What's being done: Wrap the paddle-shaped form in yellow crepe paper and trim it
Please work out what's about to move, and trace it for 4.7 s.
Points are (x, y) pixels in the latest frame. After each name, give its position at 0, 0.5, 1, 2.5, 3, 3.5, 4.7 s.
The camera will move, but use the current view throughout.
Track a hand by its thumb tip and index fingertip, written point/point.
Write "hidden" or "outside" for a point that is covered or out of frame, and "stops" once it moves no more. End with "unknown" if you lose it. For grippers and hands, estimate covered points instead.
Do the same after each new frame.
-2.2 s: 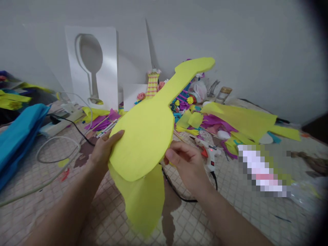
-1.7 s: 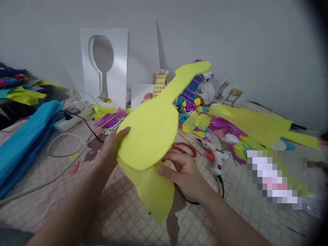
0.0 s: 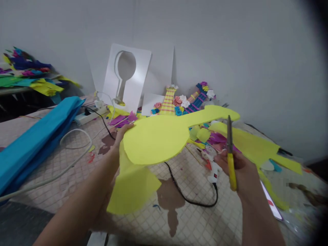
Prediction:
paddle-shaped form covered in yellow crepe paper: hidden (163, 141) (193, 98) (152, 143) (158, 145) (161, 146) (160, 147)
scissors with yellow and red handles: (231, 154) (214, 155) hidden (196, 158) (197, 155) stops
right hand: (213, 159)/(221, 154) (191, 156)/(203, 152) unknown

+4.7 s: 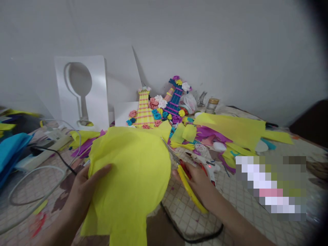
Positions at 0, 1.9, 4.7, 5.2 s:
paddle-shaped form covered in yellow crepe paper: (132, 178) hidden (126, 188) (126, 188)
scissors with yellow and red handles: (184, 171) (193, 166) (201, 174) (202, 175)
right hand: (175, 174)/(181, 176) (189, 170)/(195, 165) (197, 181)/(205, 182) (198, 182)/(206, 184)

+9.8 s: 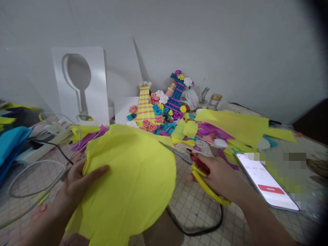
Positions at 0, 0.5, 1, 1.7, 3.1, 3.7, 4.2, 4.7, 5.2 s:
paddle-shaped form covered in yellow crepe paper: hidden (130, 188) (132, 190) (133, 192) (139, 197) (142, 200) stops
scissors with yellow and red handles: (194, 166) (198, 169) (200, 171) (202, 169) (202, 171) (203, 172) (200, 169) stops
right hand: (189, 172)/(194, 167) (193, 176)/(197, 167) (195, 179)/(201, 174) (197, 178)/(206, 175) (196, 181)/(202, 173) (196, 181)/(201, 171) (197, 177)/(200, 169) (195, 176)/(198, 169) (195, 176)/(199, 171)

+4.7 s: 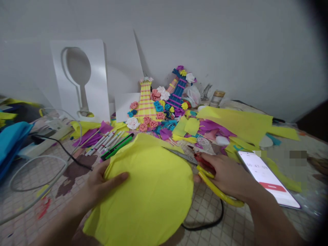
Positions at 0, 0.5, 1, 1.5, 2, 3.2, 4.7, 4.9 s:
paddle-shaped form covered in yellow crepe paper: (145, 194) (146, 194) (148, 198) (150, 202) (151, 203) (155, 207) (128, 218) (127, 217)
scissors with yellow and red handles: (199, 167) (199, 166) (200, 169) (202, 171) (201, 172) (200, 174) (194, 178) (192, 178)
left hand: (133, 172)/(126, 169) (134, 172)/(127, 169) (135, 175)/(130, 170) (137, 179)/(134, 172) (139, 179)/(135, 173) (141, 182)/(142, 180) (137, 152)/(123, 162) (133, 152)/(123, 163)
right hand: (197, 173)/(199, 166) (197, 172)/(200, 168) (196, 176)/(201, 170) (197, 179)/(201, 173) (197, 179)/(201, 173) (197, 184)/(199, 176) (189, 185)/(195, 177) (187, 185)/(193, 175)

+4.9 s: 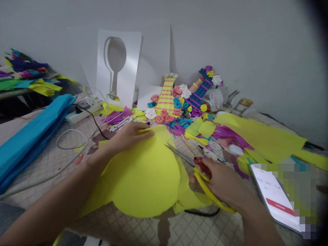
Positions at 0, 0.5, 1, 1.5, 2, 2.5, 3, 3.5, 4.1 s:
paddle-shaped form covered in yellow crepe paper: (141, 178) (137, 169) (136, 170) (137, 173) (138, 173) (139, 175) (141, 178) (142, 180) (141, 186)
scissors with yellow and red handles: (197, 170) (193, 168) (192, 165) (192, 165) (192, 164) (192, 165) (193, 167) (194, 168) (196, 171)
left hand: (153, 133)/(143, 139) (148, 126)/(142, 134) (148, 127)/(141, 135) (148, 129)/(145, 135) (148, 128)/(145, 135) (151, 130)/(145, 137) (154, 132)/(143, 141) (156, 136)/(150, 143) (161, 141)/(151, 150)
right hand: (191, 174)/(198, 169) (188, 171)/(197, 168) (189, 167)/(197, 164) (188, 167)/(197, 165) (192, 166)/(197, 163) (193, 168)/(197, 164) (191, 170)/(197, 163) (192, 172)/(197, 165) (195, 175)/(198, 168)

